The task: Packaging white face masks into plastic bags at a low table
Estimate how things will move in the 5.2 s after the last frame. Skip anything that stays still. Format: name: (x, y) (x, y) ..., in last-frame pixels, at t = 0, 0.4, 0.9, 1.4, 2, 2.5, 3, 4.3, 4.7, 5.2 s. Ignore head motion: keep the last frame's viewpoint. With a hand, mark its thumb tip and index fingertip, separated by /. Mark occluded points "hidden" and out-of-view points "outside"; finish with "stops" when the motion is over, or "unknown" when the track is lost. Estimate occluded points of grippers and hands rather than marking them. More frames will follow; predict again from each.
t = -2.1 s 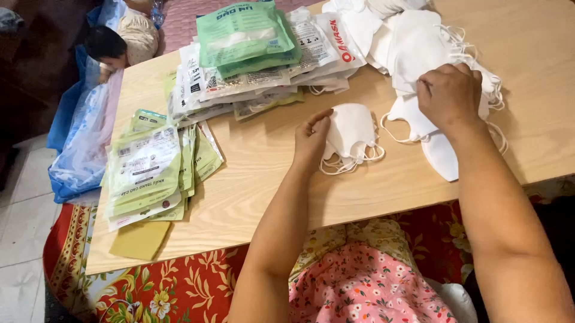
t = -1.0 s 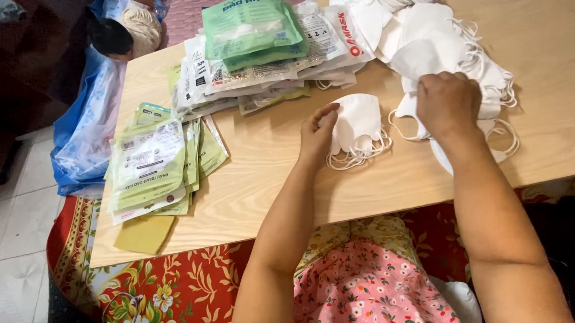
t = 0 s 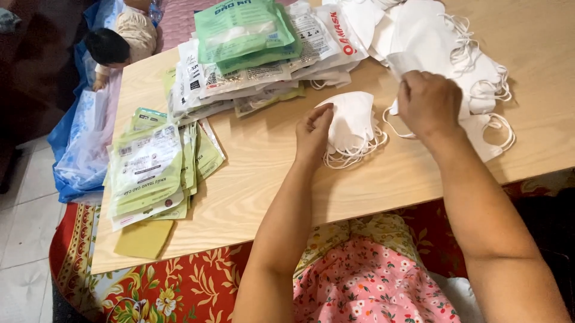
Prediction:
stack of white face masks: (350, 126) (345, 128) (352, 125) (348, 125) (348, 130) (350, 133) (353, 131) (340, 123) (328, 106) (332, 109)
white face mask: (476, 137) (476, 137) (476, 137) (476, 137) (476, 137) (476, 137) (457, 142) stops
white face mask: (406, 70) (344, 118) hidden hidden hidden hidden hidden hidden hidden hidden
white face mask: hidden hidden (417, 56) (349, 114) hidden hidden hidden hidden hidden hidden
white face mask: hidden (443, 99) (443, 99) (443, 99) (402, 91) (352, 126) hidden hidden hidden hidden
left hand: (332, 112)/(331, 104) (328, 113)/(328, 110) (326, 115)/(332, 107) (322, 113)/(321, 102) (325, 120)/(332, 114) (333, 123)/(329, 110) (331, 122)/(341, 117) (323, 117)/(318, 109) (295, 115)/(301, 115) (334, 125)/(313, 108)
right hand: (404, 83)/(405, 83) (359, 103)/(352, 94) (416, 73)/(417, 86) (384, 96)/(387, 81) (403, 96)/(414, 70) (399, 131)/(402, 99) (462, 145)/(475, 130) (374, 127)/(375, 79) (340, 118)/(345, 100) (332, 129)/(335, 107)

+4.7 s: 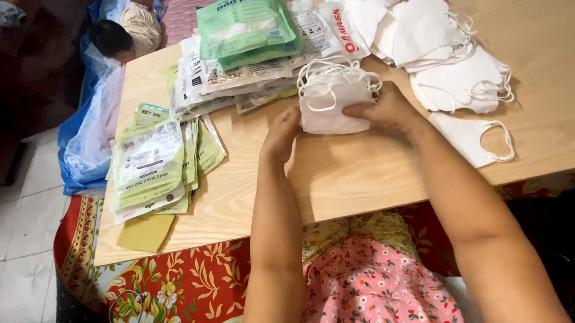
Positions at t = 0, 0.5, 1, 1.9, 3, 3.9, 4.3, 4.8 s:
stack of white face masks: (334, 100) (338, 103) (343, 97) (336, 123) (330, 113) stops
left hand: (300, 109)/(306, 110) (340, 120)/(318, 102) (357, 124)/(300, 74) (348, 139)/(324, 84) (314, 101)/(316, 101) stops
right hand: (346, 113)/(351, 95) (338, 123)/(341, 101) (346, 120)/(346, 92) (342, 142)/(343, 133) (350, 110)/(346, 96) (346, 120)/(347, 74) (350, 103)/(345, 104) (354, 98)/(346, 92)

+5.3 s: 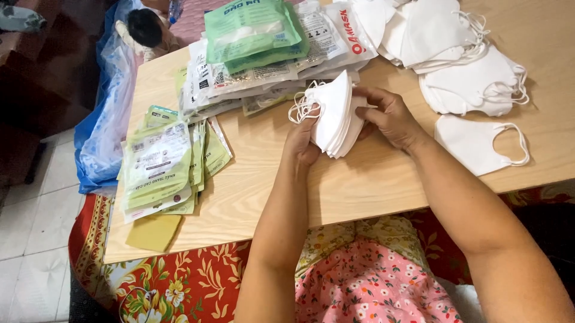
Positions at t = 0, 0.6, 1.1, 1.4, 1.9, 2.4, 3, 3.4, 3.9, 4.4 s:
stack of white face masks: (337, 114) (337, 112) (337, 113) (338, 113) (338, 113) (338, 114) (338, 113) (339, 113) (349, 90) (347, 105)
left hand: (320, 105)/(321, 102) (320, 104)/(322, 102) (319, 103)/(321, 100) (321, 105)/(321, 101) (322, 106)/(321, 103) (322, 103)/(321, 100) (323, 103)/(322, 100) (322, 106)/(320, 103) (339, 115)/(316, 85) (345, 123)/(334, 103)
right hand: (355, 110)/(349, 90) (352, 120)/(350, 85) (348, 122)/(346, 92) (354, 109)/(347, 96) (357, 111)/(354, 79) (352, 119)/(355, 79) (353, 106)/(349, 95) (360, 110)/(364, 72) (356, 108)/(362, 86) (359, 125)/(365, 105)

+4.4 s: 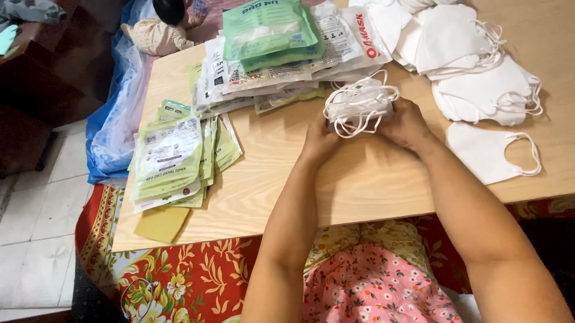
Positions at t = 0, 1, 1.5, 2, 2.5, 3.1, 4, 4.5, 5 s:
stack of white face masks: (359, 106) (366, 91) (363, 99) (362, 102) (364, 105) (373, 104) (336, 144) (347, 151) (338, 149)
light green plastic mask pouch: (168, 160) (168, 160) (168, 160) (172, 150) (259, 148) (294, 156) (288, 154) (292, 158) (294, 154)
left hand: (356, 124)/(346, 104) (352, 117)/(334, 100) (165, 206)/(154, 180) (177, 184)/(177, 184) (280, 177)/(281, 176) (321, 168)/(316, 160) (320, 144)/(312, 139) (316, 146)/(316, 145) (319, 145)/(316, 140)
right hand: (370, 127)/(377, 107) (372, 107)/(374, 82) (374, 100)/(375, 86) (372, 104)/(372, 89) (373, 103)/(376, 91) (383, 101)/(391, 88) (340, 136)/(342, 121) (323, 159)/(329, 158) (317, 160)/(325, 160)

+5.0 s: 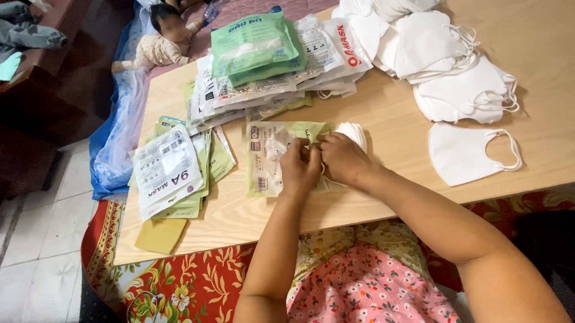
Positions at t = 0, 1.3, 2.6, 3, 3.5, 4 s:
stack of white face masks: (332, 151) (321, 150) (308, 133) (311, 130) hidden hidden
light green plastic mask pouch: (289, 158) (294, 154) (319, 132) (321, 129) (337, 132) (344, 136)
left hand: (313, 148)/(311, 143) (319, 148)/(318, 145) (353, 159)/(332, 140) (321, 151)/(327, 135) (309, 152)/(309, 148) (313, 148)/(311, 147)
right hand: (313, 162)/(320, 162) (332, 141)/(335, 126) (344, 125)/(351, 127) (369, 95)/(363, 101) (351, 135)/(355, 111) (356, 130)/(356, 123)

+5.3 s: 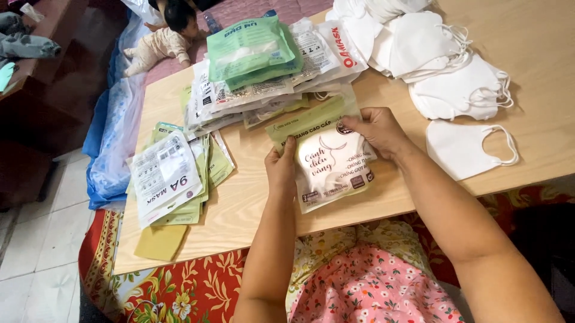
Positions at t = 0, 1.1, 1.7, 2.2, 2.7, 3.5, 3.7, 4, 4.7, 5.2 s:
stack of white face masks: (329, 163) (327, 159) (319, 144) hidden hidden hidden hidden hidden hidden hidden
light green plastic mask pouch: (323, 154) (322, 150) (311, 135) (244, 27) (235, 39) (244, 41) stops
white face mask: (462, 149) (462, 149) (462, 149) (462, 149) (462, 149) (460, 140) (459, 145) (398, 123) (339, 125) (332, 126)
white face mask: hidden hidden hidden hidden hidden (422, 38) (422, 38) (422, 38) (417, 44) (373, 102)
left hand: (292, 136)/(295, 139) (283, 141)/(286, 141) (250, 134)/(267, 131) (280, 131)/(283, 132) (283, 131)/(286, 131) (289, 129)/(290, 130) (289, 132)/(290, 133) (335, 137)/(333, 134) (329, 129)/(313, 102) (316, 131)/(319, 118)
right hand: (338, 121)/(344, 122) (346, 133)/(352, 134) (337, 152)/(333, 134) (272, 19)/(286, 14) (256, 33)/(274, 4) (467, 150)/(489, 114) (465, 152)/(478, 135) (406, 132)/(417, 110) (400, 76)/(405, 60) (378, 93)/(387, 76)

